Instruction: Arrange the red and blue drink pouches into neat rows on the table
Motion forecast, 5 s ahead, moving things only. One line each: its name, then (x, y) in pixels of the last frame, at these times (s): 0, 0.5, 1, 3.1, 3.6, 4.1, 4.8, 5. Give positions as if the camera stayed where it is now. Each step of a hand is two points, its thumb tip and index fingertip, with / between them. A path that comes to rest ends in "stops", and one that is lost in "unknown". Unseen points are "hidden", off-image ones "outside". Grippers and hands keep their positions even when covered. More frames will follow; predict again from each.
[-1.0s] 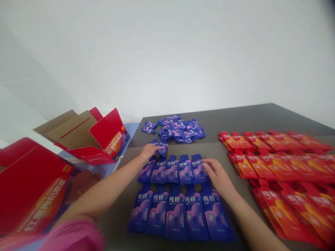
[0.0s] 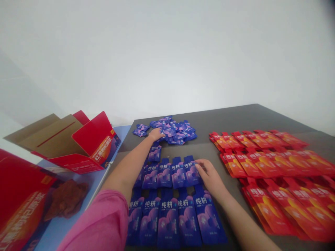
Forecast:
blue drink pouch: hidden (156, 138) (164, 150) (167, 151) stops
left hand: (165, 136)/(162, 133) (156, 138)/(156, 137) (160, 143)/(164, 144) (181, 137)/(179, 133) (182, 132)/(180, 134) (178, 125)/(177, 126) (169, 127)/(167, 128) (164, 127)/(162, 128)

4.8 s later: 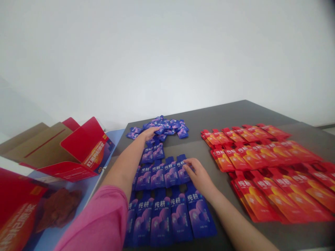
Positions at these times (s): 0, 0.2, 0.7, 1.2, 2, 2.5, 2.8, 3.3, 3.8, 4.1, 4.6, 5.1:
blue drink pouch: hidden hidden (149, 130) (168, 148) (169, 151) (169, 151) (165, 150) stops
blue drink pouch: hidden hidden hidden hidden hidden hidden hidden (177, 134) (180, 148) stops
left hand: (161, 128)/(160, 129) (157, 128)/(155, 129) (153, 125)/(153, 127) (170, 147)/(168, 146) (166, 152)/(169, 147) (171, 151)/(175, 147) (182, 138)/(182, 132) (178, 138)/(178, 137) (182, 157)/(181, 158) (172, 149)/(171, 149) (159, 139)/(161, 136) (155, 135)/(155, 136)

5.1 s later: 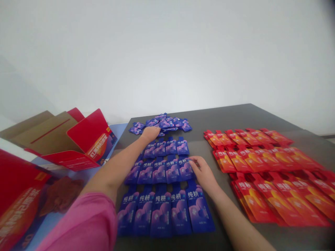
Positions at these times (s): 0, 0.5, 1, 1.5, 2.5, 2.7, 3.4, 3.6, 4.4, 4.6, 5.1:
blue drink pouch: (159, 132) (138, 147) stops
blue drink pouch: hidden hidden hidden hidden (179, 157) (184, 161) (151, 137) (146, 146) (148, 149) stops
left hand: (158, 132)/(158, 132) (130, 153)/(132, 151) (134, 157)/(136, 156) (149, 138)/(149, 136) (169, 146)/(170, 149) (179, 149)/(179, 152) (152, 132)/(152, 134) (149, 137)/(147, 139) (142, 147)/(142, 143) (142, 146)/(142, 141) (158, 136)/(157, 133)
right hand: (190, 162)/(189, 160) (189, 163)/(188, 161) (190, 162)/(189, 161) (191, 161)/(189, 161) (180, 172)/(187, 152) (181, 173)/(186, 152) (200, 157)/(184, 160) (202, 156)/(186, 160) (200, 156)/(186, 161) (201, 156)/(187, 161) (203, 154)/(189, 159)

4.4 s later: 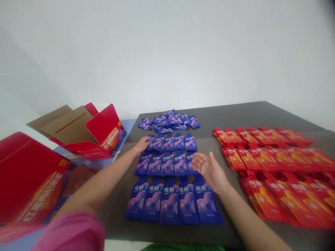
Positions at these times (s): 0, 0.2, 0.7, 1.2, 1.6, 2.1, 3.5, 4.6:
blue drink pouch: hidden hidden hidden (169, 121) (201, 154) (185, 146) (175, 139) (175, 139)
blue drink pouch: hidden hidden hidden hidden hidden hidden (158, 124) (183, 137)
left hand: (150, 142)/(151, 138) (150, 140)/(150, 136) (166, 132)/(165, 129) (166, 128)/(166, 128) (192, 170)/(194, 164) (178, 144)/(178, 137) (159, 130)/(156, 125) (183, 141)/(175, 136)
right hand: (209, 152)/(195, 155) (210, 151)/(196, 155) (213, 150)/(198, 153) (205, 152)/(195, 153) (195, 160)/(190, 158) (200, 155)/(196, 152) stops

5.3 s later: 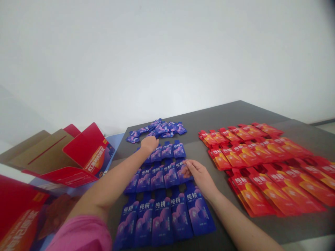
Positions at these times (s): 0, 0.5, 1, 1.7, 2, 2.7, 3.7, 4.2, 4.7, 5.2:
blue drink pouch: hidden hidden hidden (148, 133) (166, 134) (180, 148) (177, 149) stops
blue drink pouch: hidden hidden hidden hidden hidden hidden (179, 130) (179, 130) (179, 129) (153, 153)
left hand: (159, 140)/(155, 143) (166, 155)/(169, 148) (155, 139)/(155, 136) (148, 135)/(145, 135) (162, 138)/(159, 137) (183, 148)/(177, 148) (121, 190)/(127, 185) (119, 190)/(125, 186) (118, 190)/(124, 186) (116, 189)/(123, 184)
right hand: (187, 162)/(182, 164) (187, 161)/(183, 166) (187, 162)/(183, 166) (188, 161)/(183, 166) (188, 161)/(184, 164) (191, 157)/(187, 160) (180, 148)/(181, 145) (183, 130)/(185, 128) (179, 127)/(181, 125) unknown

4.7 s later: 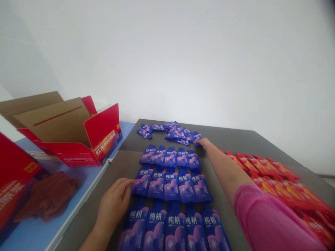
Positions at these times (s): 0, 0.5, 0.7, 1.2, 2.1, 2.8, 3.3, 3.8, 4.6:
blue drink pouch: (196, 139) (173, 157) (154, 170) (141, 181) stops
blue drink pouch: hidden hidden hidden hidden hidden (177, 139) (157, 179) (150, 196) (150, 190)
left hand: (129, 186)/(134, 183) (127, 185)/(133, 180) (127, 182)/(133, 177) (137, 182)/(137, 172) (128, 180)/(131, 175) stops

